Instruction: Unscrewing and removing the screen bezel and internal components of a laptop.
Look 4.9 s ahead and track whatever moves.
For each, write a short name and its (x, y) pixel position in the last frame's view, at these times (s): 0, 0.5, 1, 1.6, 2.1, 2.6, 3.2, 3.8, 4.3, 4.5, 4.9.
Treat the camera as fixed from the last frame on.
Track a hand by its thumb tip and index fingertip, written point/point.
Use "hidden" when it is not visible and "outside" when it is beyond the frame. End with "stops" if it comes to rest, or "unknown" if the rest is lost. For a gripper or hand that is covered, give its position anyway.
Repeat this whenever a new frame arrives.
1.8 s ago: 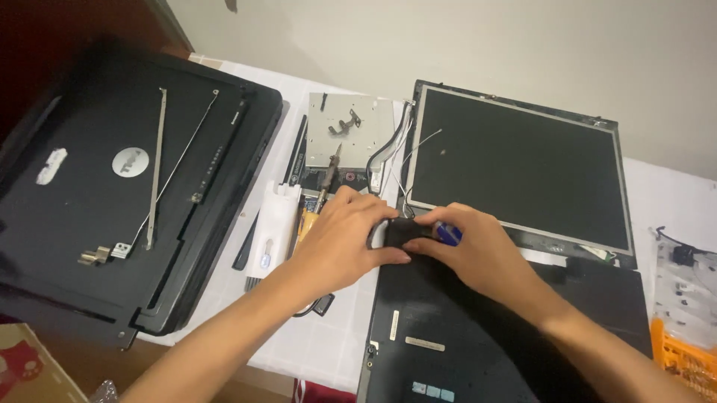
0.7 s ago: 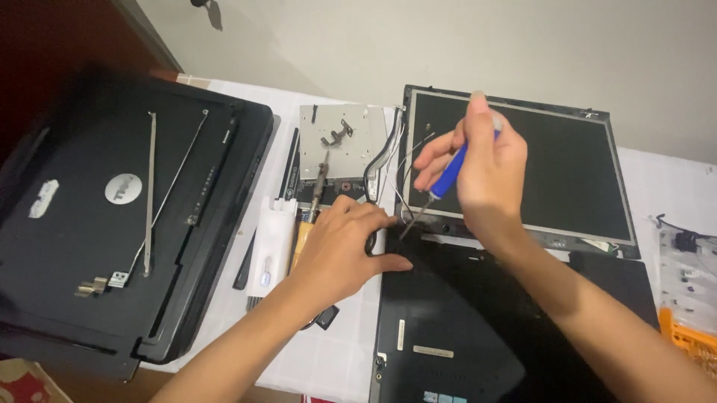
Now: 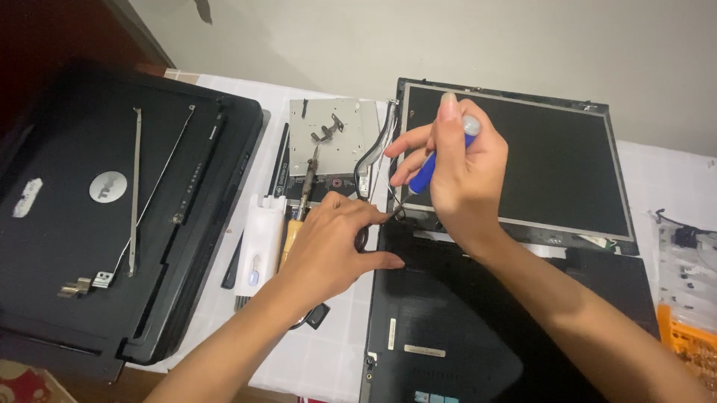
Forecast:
blue-handled screwdriver: (427, 175) (406, 185) (388, 163) (383, 195) (386, 190) (381, 176) (381, 181) (433, 175) (412, 177) (385, 178) (393, 166)
left hand: (403, 262)/(387, 218) (402, 264)/(386, 220) (382, 200)/(372, 208) (400, 204)/(399, 184) (402, 206)/(393, 192) (390, 199)/(382, 195) (394, 211)/(403, 183) (394, 257)/(383, 223) (394, 256)/(382, 226) (394, 256)/(373, 230) (392, 259)/(374, 227)
right hand: (452, 100)/(436, 148) (409, 149)/(399, 167) (364, 156)/(350, 155) (374, 162)/(364, 152) (378, 156)/(372, 145) (349, 177)/(375, 152) (356, 189)/(369, 160) (464, 154)/(457, 124) (417, 176)/(422, 137) (403, 170)/(374, 144) (367, 171)/(368, 156)

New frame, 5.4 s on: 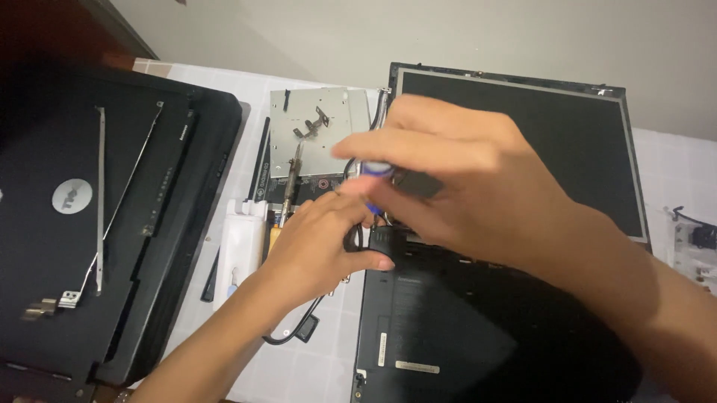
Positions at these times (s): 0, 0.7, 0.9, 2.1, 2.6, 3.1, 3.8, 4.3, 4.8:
blue-handled screwdriver: (376, 193) (369, 208) (375, 201) (506, 197) (498, 213) (454, 197) (412, 166) (396, 179) (396, 188)
left hand: (389, 264)/(366, 235) (390, 264)/(363, 237) (390, 262)/(373, 230) (394, 258)/(384, 222) (393, 265)/(384, 218) (395, 255)/(380, 222) (403, 254)/(375, 232) stops
right hand: (356, 181)/(336, 159) (381, 198)/(325, 146) (364, 203)/(348, 177) (499, 179)/(534, 158) (498, 212)/(514, 191) (493, 192)/(476, 185) (462, 157)/(447, 137) (438, 178)/(399, 165) (427, 197)/(390, 173)

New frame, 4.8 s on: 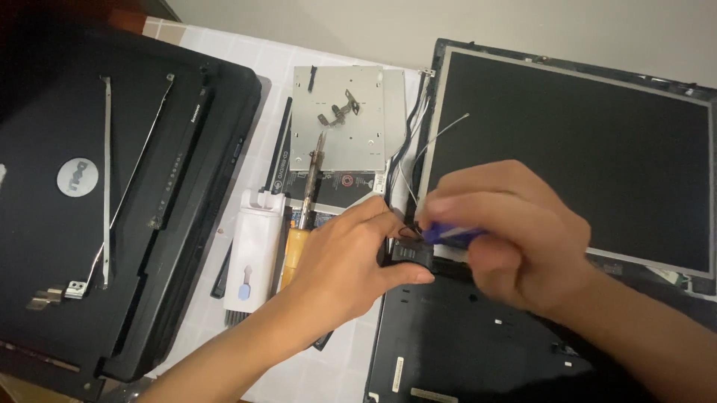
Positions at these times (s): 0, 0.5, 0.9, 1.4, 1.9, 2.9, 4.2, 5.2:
blue-handled screwdriver: (444, 234) (423, 244) (431, 251) (441, 260) (453, 240) (445, 240) (410, 220) (418, 253)
left hand: (430, 275)/(401, 243) (430, 275)/(396, 250) (418, 260)/(396, 252) (434, 281)/(407, 238) (436, 280)/(398, 251) (435, 280)/(398, 244) (410, 241)/(421, 231) (436, 254)/(429, 234)
right hand: (488, 259)/(435, 207) (438, 230)/(403, 224) (428, 281)/(394, 266) (413, 242)/(421, 224) (478, 208)/(435, 155) (471, 227)/(439, 164) (387, 253)/(369, 191) (398, 254)/(359, 172)

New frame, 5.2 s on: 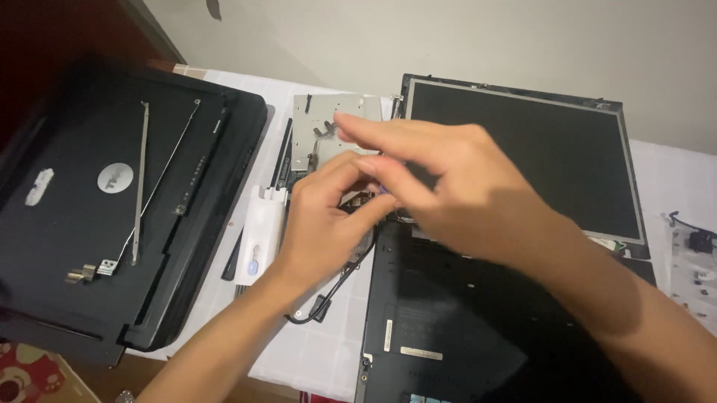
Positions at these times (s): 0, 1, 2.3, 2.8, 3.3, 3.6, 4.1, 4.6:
blue-handled screwdriver: (387, 186) (395, 186) (561, 261) (585, 254) (605, 237) (669, 209) (623, 226) (623, 221)
left hand: (402, 196)/(396, 183) (395, 204)/(403, 181) (412, 248)/(425, 229) (428, 252)/(435, 233) (427, 242)/(438, 229) (407, 230)/(427, 228) (388, 223)/(397, 215) (407, 242)/(405, 226)
right hand: (371, 171)/(343, 123) (387, 168)/(390, 154) (616, 208)/(578, 216) (641, 210)/(594, 211) (657, 213)/(642, 204) (711, 195)/(698, 197) (658, 208)/(646, 209) (658, 205)/(649, 210)

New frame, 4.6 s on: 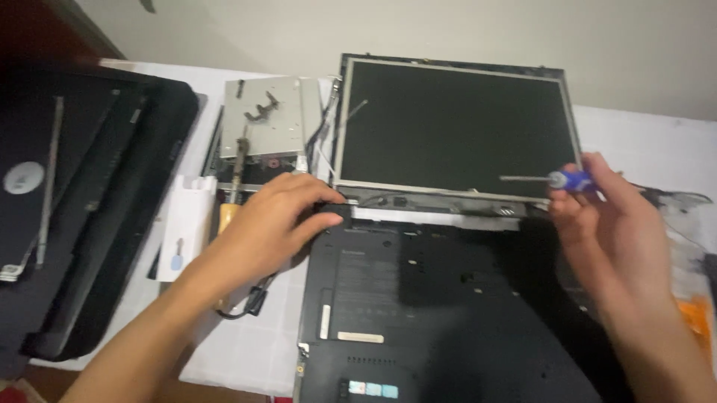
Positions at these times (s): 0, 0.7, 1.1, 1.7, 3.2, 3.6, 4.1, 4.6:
blue-handled screwdriver: (559, 180) outside outside outside (693, 212) (676, 305) (568, 280) (571, 272)
left hand: (339, 219)/(341, 205) (338, 219)/(344, 204) (330, 223)/(334, 199) (329, 220)/(330, 199) (345, 219)/(345, 204) (338, 209)/(345, 203) (360, 223)/(365, 217) (350, 205)/(365, 184)
right hand: (589, 159)/(583, 166) outside outside outside outside outside (574, 192)/(540, 216) (600, 189)/(545, 219)

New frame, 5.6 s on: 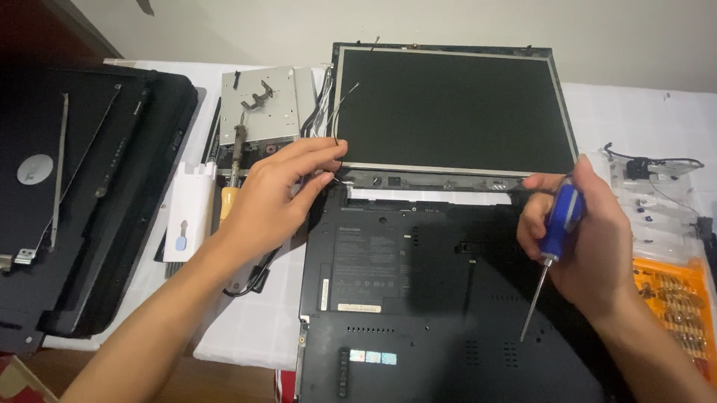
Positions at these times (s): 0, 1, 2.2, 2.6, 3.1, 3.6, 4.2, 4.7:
blue-handled screwdriver: (555, 240) (554, 242) (558, 243) (562, 235) (553, 229) (528, 220) (551, 201) (578, 235)
left hand: (326, 177)/(346, 149) (332, 184)/(329, 151) (339, 193)/(323, 145) (341, 193)/(329, 146) (344, 191)/(335, 145) (346, 198)/(345, 153) (375, 206)/(380, 187) (338, 235)/(343, 210)
right hand: (583, 158)/(527, 188) (584, 161)/(526, 190) (586, 162)/(528, 190) (597, 158)/(546, 194) (596, 152)/(544, 183) (565, 166)/(521, 179) (571, 174)/(561, 162) (574, 166)/(549, 176)

